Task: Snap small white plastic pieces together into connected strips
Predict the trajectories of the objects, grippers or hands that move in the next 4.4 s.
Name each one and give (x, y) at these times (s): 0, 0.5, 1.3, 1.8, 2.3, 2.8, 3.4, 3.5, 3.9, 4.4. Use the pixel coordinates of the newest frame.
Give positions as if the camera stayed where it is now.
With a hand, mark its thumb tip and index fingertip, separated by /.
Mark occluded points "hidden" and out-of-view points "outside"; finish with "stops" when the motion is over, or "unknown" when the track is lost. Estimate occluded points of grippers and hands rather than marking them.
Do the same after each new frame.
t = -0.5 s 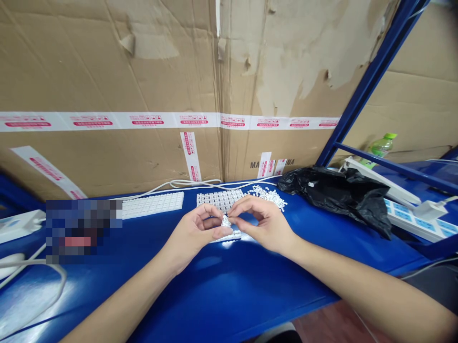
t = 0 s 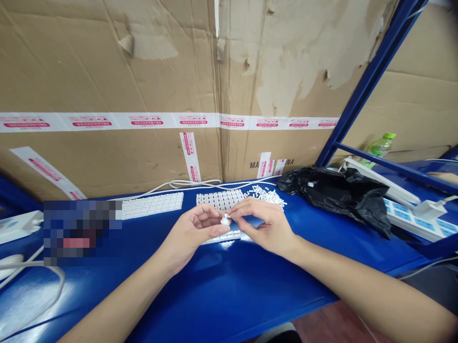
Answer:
tiny white plastic insert: hidden hidden hidden hidden hidden hidden (263, 179) (259, 181) (234, 209) (230, 221)
left hand: (229, 228)/(217, 219) (228, 224)/(219, 216) (229, 229)/(212, 227) (230, 229)/(212, 227) (225, 219)/(220, 202) (230, 228)/(228, 217) (229, 227)/(228, 221) (228, 226)/(228, 219) (227, 224)/(222, 213) (228, 222)/(228, 210)
right hand: (236, 219)/(229, 223) (237, 217)/(234, 218) (234, 223)/(227, 220) (236, 228)/(224, 227) (238, 217)/(229, 213) (272, 183)/(268, 182) (265, 183)/(263, 181) (259, 183)/(259, 183) (238, 212)/(236, 208) (235, 225)/(235, 217)

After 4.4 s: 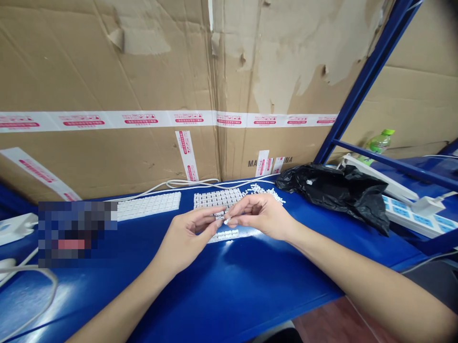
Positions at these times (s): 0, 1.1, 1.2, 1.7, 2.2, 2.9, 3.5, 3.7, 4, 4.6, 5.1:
small white plastic block: (219, 216) (221, 221) (221, 221) (221, 219) (226, 227) (231, 217) (242, 234) hidden hidden hidden hidden
long white plastic strip: (219, 236) (219, 236) (219, 236) (219, 236) (219, 236) (219, 236) (219, 236) (219, 236) (219, 236) (203, 248) (205, 245)
left hand: (225, 222)/(226, 210) (225, 226)/(225, 216) (225, 226)/(226, 217) (227, 227)/(221, 209) (224, 232)/(225, 207) (222, 231)/(225, 203) (193, 205)/(193, 207) (188, 205)/(188, 208) (164, 245)/(169, 236) (177, 251)/(183, 235) (181, 248)/(187, 247)
right hand: (232, 225)/(232, 217) (229, 221)/(236, 210) (229, 223)/(237, 210) (228, 216)/(229, 211) (225, 230)/(221, 214) (230, 223)/(223, 216) (241, 232)/(250, 224) (245, 237)/(252, 227) (249, 247)/(246, 229) (238, 246)/(233, 233) (235, 242)/(232, 238)

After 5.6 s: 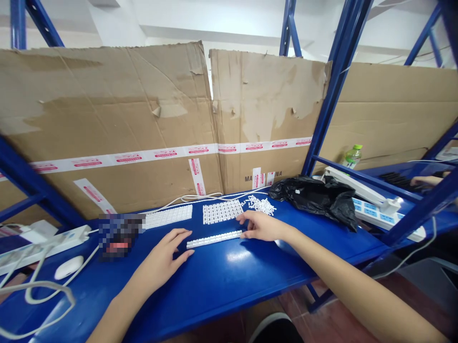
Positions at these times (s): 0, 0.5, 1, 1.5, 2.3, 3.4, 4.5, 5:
long white plastic strip: (214, 238) (215, 238) (215, 238) (191, 238) (166, 230) (166, 226) hidden hidden
left hand: (192, 248)/(194, 234) (189, 257)/(190, 244) (190, 259)/(190, 245) (160, 259)/(165, 246) (140, 244)/(142, 237) (146, 239)/(145, 231) (202, 205)/(205, 200) (196, 211)/(205, 205)
right hand: (241, 238)/(237, 224) (251, 231)/(246, 230) (245, 233)/(241, 232) (220, 239)/(215, 231) (182, 237)/(182, 219) (188, 226)/(187, 212) (252, 187)/(249, 189) (254, 191)/(255, 193)

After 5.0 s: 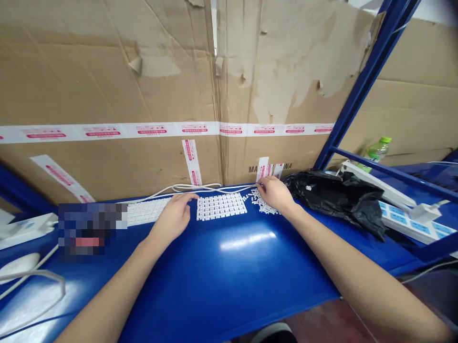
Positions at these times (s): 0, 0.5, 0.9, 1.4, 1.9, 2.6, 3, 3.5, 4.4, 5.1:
left hand: (186, 206)/(198, 199) (192, 204)/(203, 191) (195, 205)/(204, 193) (197, 202)/(202, 191) (192, 206)/(197, 201) (196, 208)/(200, 204) (196, 209)/(201, 204) (196, 210)/(201, 204) (196, 217)/(199, 219) (197, 228)/(196, 233)
right hand: (258, 186)/(259, 188) (260, 186)/(261, 188) (259, 186)/(260, 189) (255, 193)/(248, 194) (250, 198)/(243, 200) (249, 199)/(242, 201) (247, 199)/(242, 201) (249, 199)/(243, 201) (253, 197)/(246, 198) (250, 199)/(249, 200)

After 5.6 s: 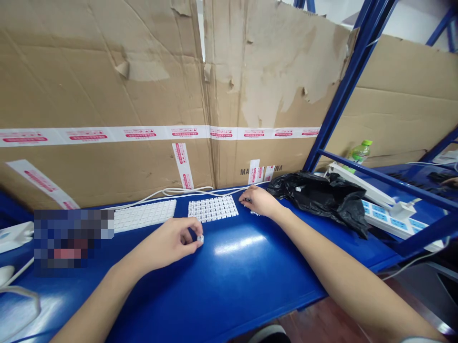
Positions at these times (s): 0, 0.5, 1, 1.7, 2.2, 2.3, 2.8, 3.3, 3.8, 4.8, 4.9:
small white plastic block: (200, 239) (214, 234) (210, 223) stops
tiny white plastic insert: hidden (247, 195) (226, 203) (217, 217) (215, 220) (215, 220) hidden hidden hidden hidden hidden
left hand: (202, 242)/(201, 240) (219, 240)/(221, 230) (216, 228)/(212, 223) (216, 227)/(212, 219) (218, 229)/(215, 222) (219, 230)/(216, 223) (216, 226)/(215, 217) (218, 229)/(218, 224) (219, 229)/(217, 225) (216, 224)/(211, 221) (216, 225)/(212, 222)
right hand: (243, 202)/(239, 204) (244, 196)/(239, 198) (227, 205)/(226, 204) (221, 217)/(220, 219) (220, 220)/(218, 225) (219, 221)/(219, 226) (222, 219)/(210, 211) (220, 223)/(211, 219) (220, 223)/(210, 221) (245, 197)/(241, 194) (244, 198)/(241, 195)

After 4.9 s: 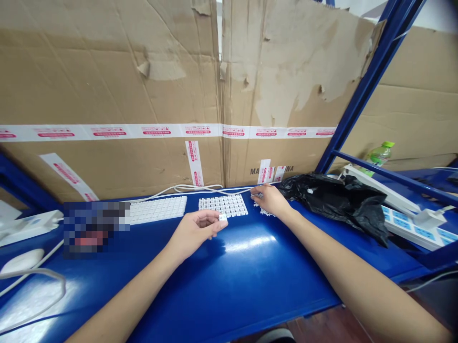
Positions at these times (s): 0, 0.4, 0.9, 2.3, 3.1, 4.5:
tiny white plastic insert: hidden (255, 198) (253, 197) (225, 217) (223, 217) hidden
left hand: (228, 222)/(222, 219) (229, 224)/(223, 220) (228, 224)/(223, 219) (221, 222)/(218, 219) (218, 222)/(217, 219) (225, 224)/(224, 214)
right hand: (254, 197)/(250, 194) (254, 200)/(249, 198) (252, 198)/(247, 197) (224, 213)/(232, 211) (223, 214)/(231, 212) (222, 221)/(223, 216)

